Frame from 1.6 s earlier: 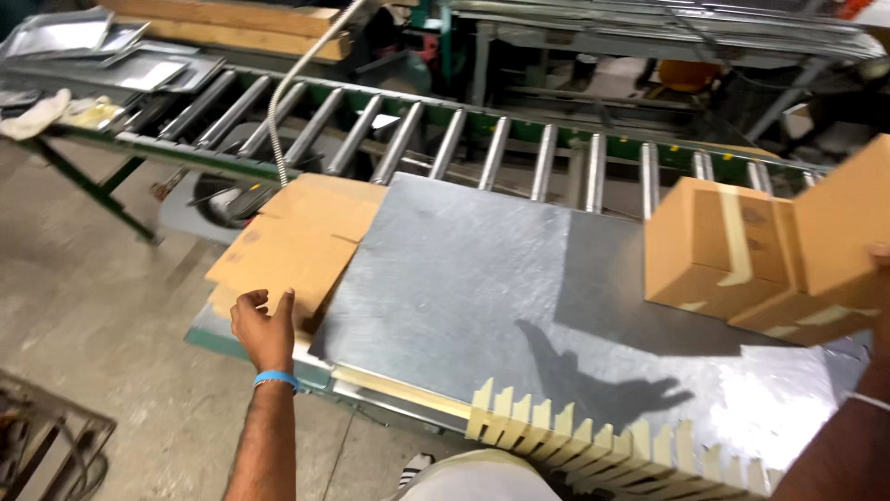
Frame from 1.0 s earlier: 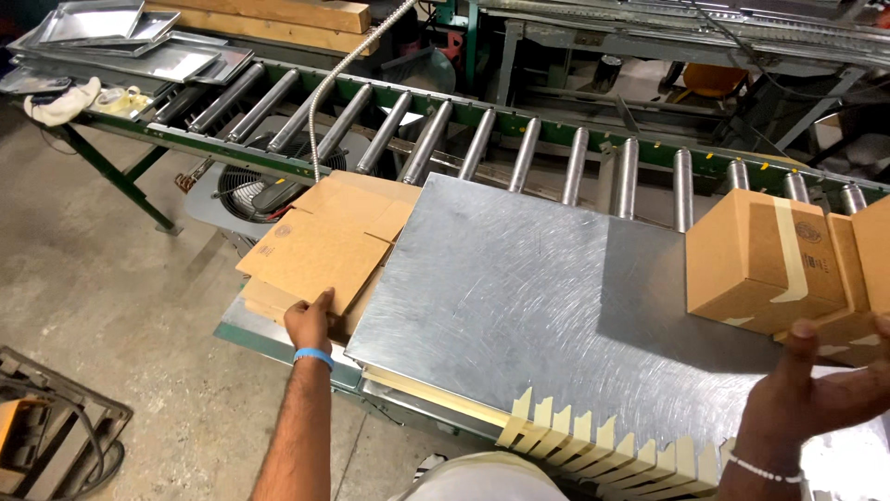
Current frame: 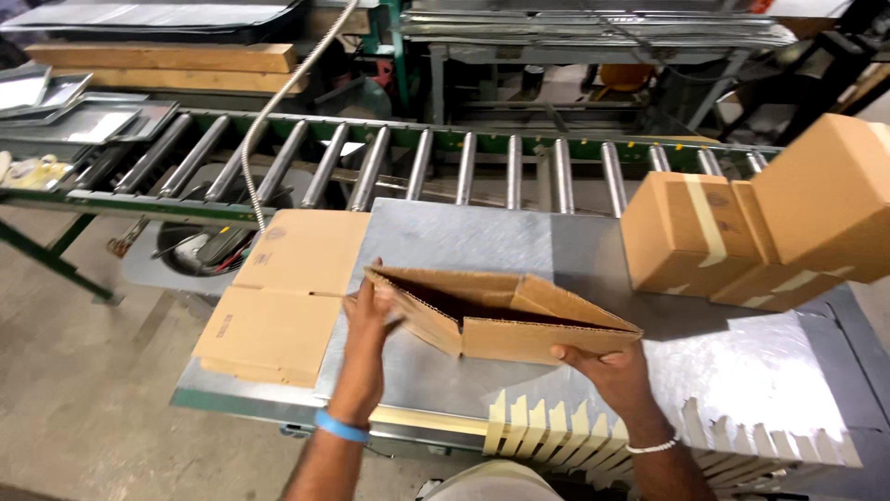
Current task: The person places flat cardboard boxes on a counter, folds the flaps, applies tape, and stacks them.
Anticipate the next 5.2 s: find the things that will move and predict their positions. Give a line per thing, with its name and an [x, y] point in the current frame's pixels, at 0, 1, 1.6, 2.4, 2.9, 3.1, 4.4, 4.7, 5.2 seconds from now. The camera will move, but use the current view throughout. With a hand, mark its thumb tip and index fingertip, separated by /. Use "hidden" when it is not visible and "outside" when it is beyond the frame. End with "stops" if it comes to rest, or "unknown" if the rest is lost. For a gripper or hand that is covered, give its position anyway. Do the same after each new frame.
small brown cardboard box: [501, 317] [515, 292] [522, 285] stops
strip of masking tape: [495, 422] [495, 422] [495, 422] [495, 422] [495, 422] [495, 422] [498, 425] [497, 428] [499, 448]
left hand: [377, 291]/[380, 260] [507, 323]/[503, 256] [505, 328]/[500, 250] [505, 331]/[504, 255] [507, 327]/[506, 252] [507, 326]/[506, 251] stops
right hand: [554, 353]/[562, 328] [551, 291]/[583, 242] [576, 368]/[569, 364] [506, 404]/[507, 383] [510, 402]/[507, 387] [512, 401]/[512, 379] [499, 397]/[507, 375] [504, 396]/[503, 394] [507, 431]/[508, 437]

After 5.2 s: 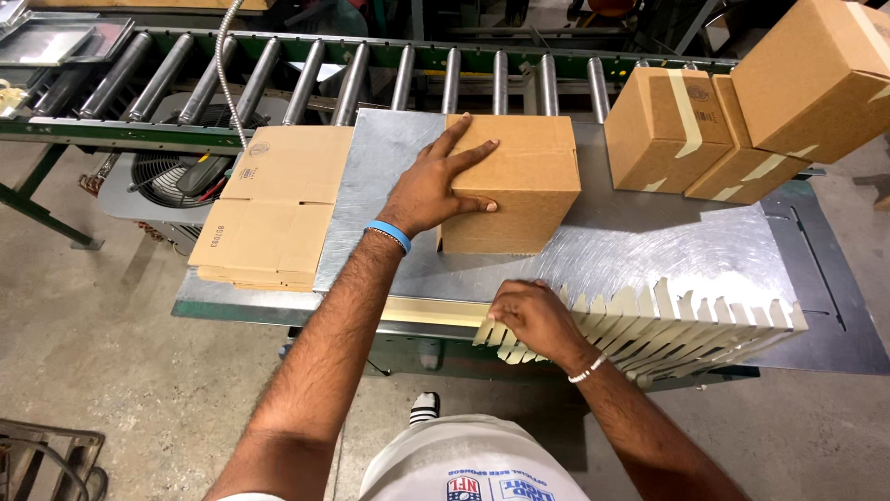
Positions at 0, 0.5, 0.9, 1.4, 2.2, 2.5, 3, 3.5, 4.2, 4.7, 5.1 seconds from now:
strip of masking tape: [485, 328] [473, 329] [498, 210] [500, 189] [469, 140] [461, 127] [493, 134] [500, 141] [497, 142] [502, 143] [514, 135]
left hand: [496, 212]/[495, 143] [494, 214]/[495, 145] [495, 200]/[498, 145] [476, 146]/[497, 150] [427, 158]/[431, 157] [409, 133]/[407, 131] [434, 140]/[436, 140] [443, 146]/[442, 144] [436, 146]/[437, 143] [441, 147]/[441, 140] [478, 165]/[480, 131]
right hand: [492, 315]/[494, 320] [537, 283]/[525, 286] [540, 159]/[529, 163] [540, 112]/[534, 113] [538, 112]/[546, 105] [534, 114]/[544, 110] [562, 116]/[577, 117] [571, 123]/[589, 122] [570, 125]/[585, 124] [567, 127]/[584, 125] [578, 122]/[594, 127]

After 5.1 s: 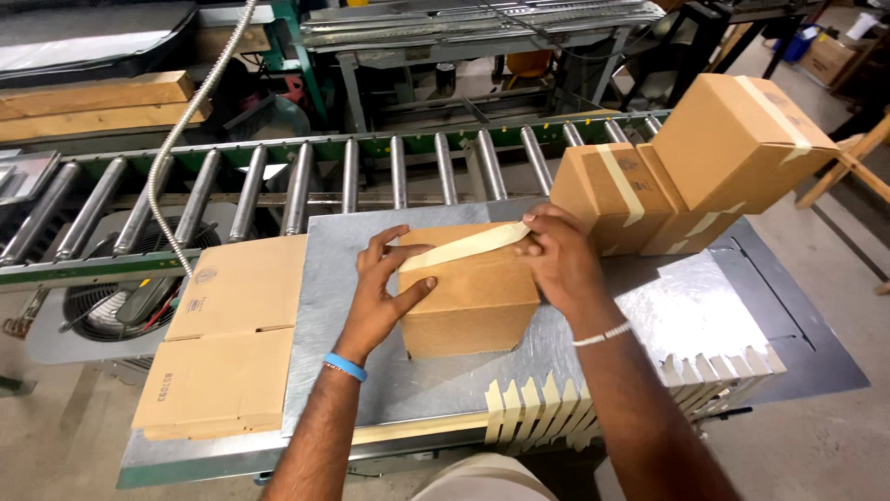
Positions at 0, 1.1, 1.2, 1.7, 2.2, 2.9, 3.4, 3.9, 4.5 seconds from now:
small brown cardboard box: [466, 285] [472, 288] [469, 287] [460, 288] [462, 284] [464, 287] [450, 286] [458, 302] [450, 298]
strip of masking tape: [466, 246] [469, 261] [470, 261] [459, 262] [465, 259] [459, 267] hidden hidden hidden
left hand: [436, 281]/[432, 246] [435, 283]/[426, 246] [443, 284]/[438, 252] [522, 303]/[490, 255] [436, 292]/[411, 253] [433, 299]/[387, 254] [375, 331]/[367, 277] [408, 315]/[386, 281] [418, 301]/[390, 272]
right hand: [526, 225]/[542, 229] [531, 254]/[535, 267] [528, 256]/[533, 269] [524, 254]/[529, 267] [518, 265]/[507, 268] [529, 245]/[536, 241] [543, 343]/[557, 279] [520, 305]/[525, 276] [478, 298]/[512, 235]

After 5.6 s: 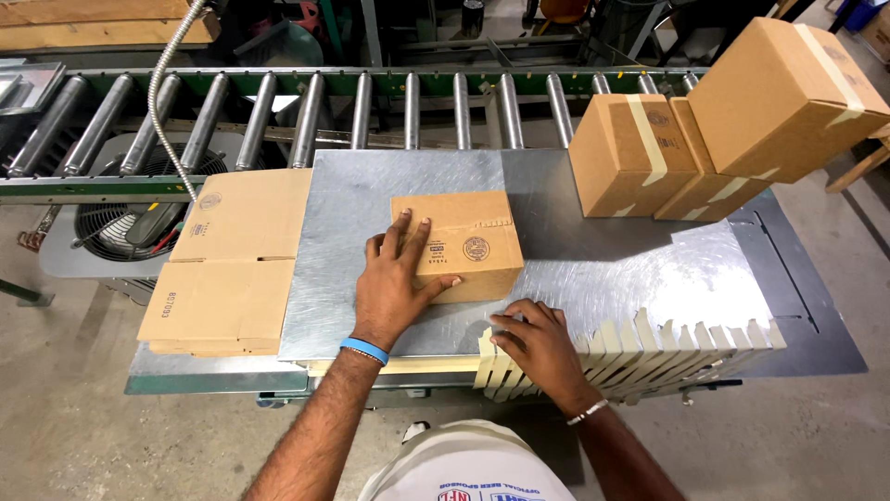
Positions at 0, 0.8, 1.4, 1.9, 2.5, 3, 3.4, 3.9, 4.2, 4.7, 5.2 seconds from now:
strip of masking tape: [485, 359] [482, 367] [493, 416] [470, 333] [467, 253] [445, 225] [411, 210] [448, 215] [455, 221] [453, 222] [460, 218]
left hand: [461, 284]/[427, 221] [454, 283]/[428, 219] [448, 281]/[422, 219] [452, 283]/[428, 221] [477, 259]/[448, 233] [440, 254]/[420, 236] [354, 229]/[357, 221] [380, 223]/[381, 225] [391, 225]/[391, 227] [398, 226]/[397, 231] [418, 228]/[408, 199]
right hand: [496, 338]/[490, 321] [487, 359]/[492, 350] [517, 437]/[521, 440] [488, 304]/[497, 289] [469, 200]/[483, 201] [479, 188]/[491, 194] [481, 190]/[497, 194] [507, 196]/[522, 200] [517, 205]/[531, 207] stops

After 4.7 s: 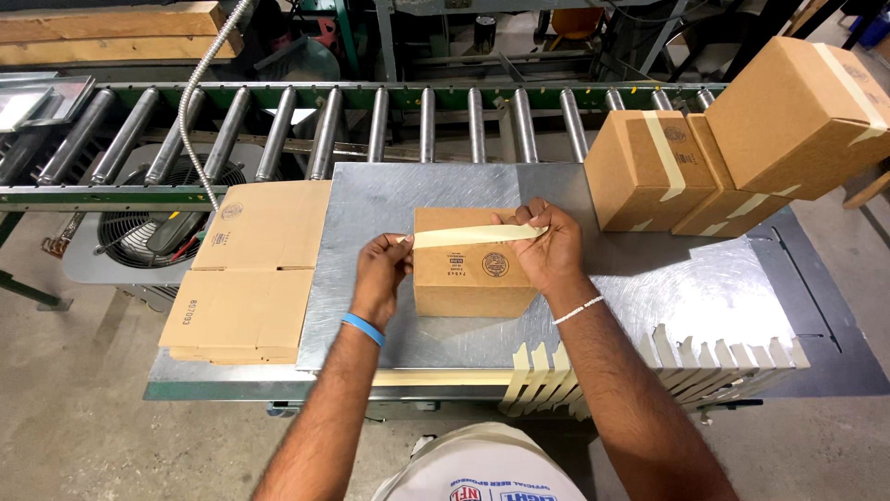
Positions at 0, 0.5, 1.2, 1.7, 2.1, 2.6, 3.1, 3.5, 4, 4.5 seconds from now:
strip of masking tape: [470, 235] [477, 232] [481, 237] [478, 240] [468, 239] [485, 242] [482, 241] [475, 243] [481, 243] [486, 246]
left hand: [415, 238]/[414, 244] [435, 241]/[426, 212] [447, 263]/[439, 219] [446, 262]/[437, 219] [529, 283]/[529, 238] [502, 270]/[482, 231] [461, 265]/[436, 227] [459, 266]/[452, 229] [462, 270]/[437, 229] [458, 269]/[440, 228]
right hand: [535, 222]/[548, 223] [535, 218]/[549, 221] [548, 236]/[550, 245] [542, 246]/[540, 252] [532, 251]/[535, 258] [531, 249]/[531, 258] [529, 273]/[526, 276] [483, 233]/[525, 195] [520, 231]/[506, 203] [529, 234]/[525, 200]

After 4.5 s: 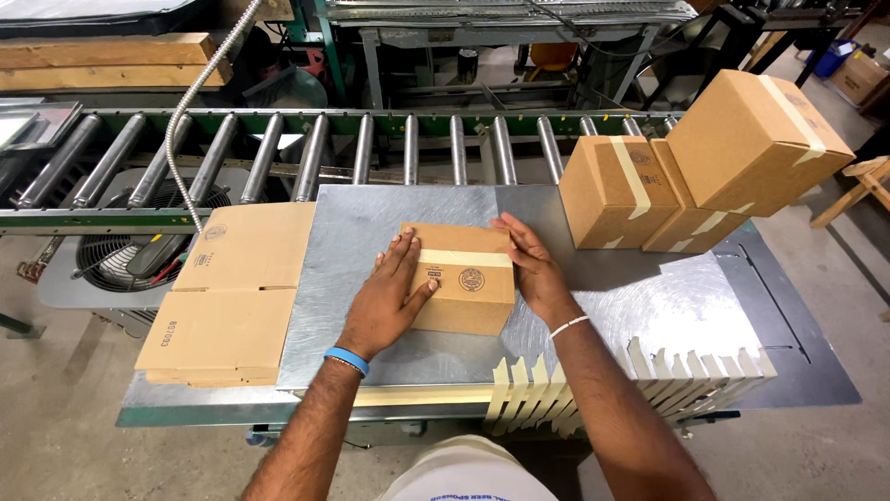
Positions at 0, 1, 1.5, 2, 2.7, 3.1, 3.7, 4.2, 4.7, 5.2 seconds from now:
small brown cardboard box: [456, 276] [654, 111] [650, 129] [657, 145] stops
small brown cardboard box: [229, 288] [229, 288] [229, 288] [229, 288] [232, 301] [189, 308] [347, 341] [443, 293] [450, 263] [452, 257]
strip of masking tape: [463, 257] [683, 84] [685, 96] [682, 104] stops
left hand: [437, 281]/[419, 242] [412, 283]/[392, 246] [334, 292]/[328, 270] [219, 347]/[193, 362] [251, 345]/[217, 377] [153, 386]/[130, 395] [179, 350]/[197, 325] [276, 284]/[282, 235] [423, 265]/[383, 206] [354, 229]/[361, 189]
right hand: [506, 247]/[501, 215] [629, 159]/[704, 117] [618, 158]/[704, 114] [517, 225]/[567, 186] [398, 298]/[415, 275] [414, 295]/[425, 275] [475, 280]/[462, 266] [529, 325]/[577, 244] [493, 344]/[521, 246] [498, 322]/[557, 251]

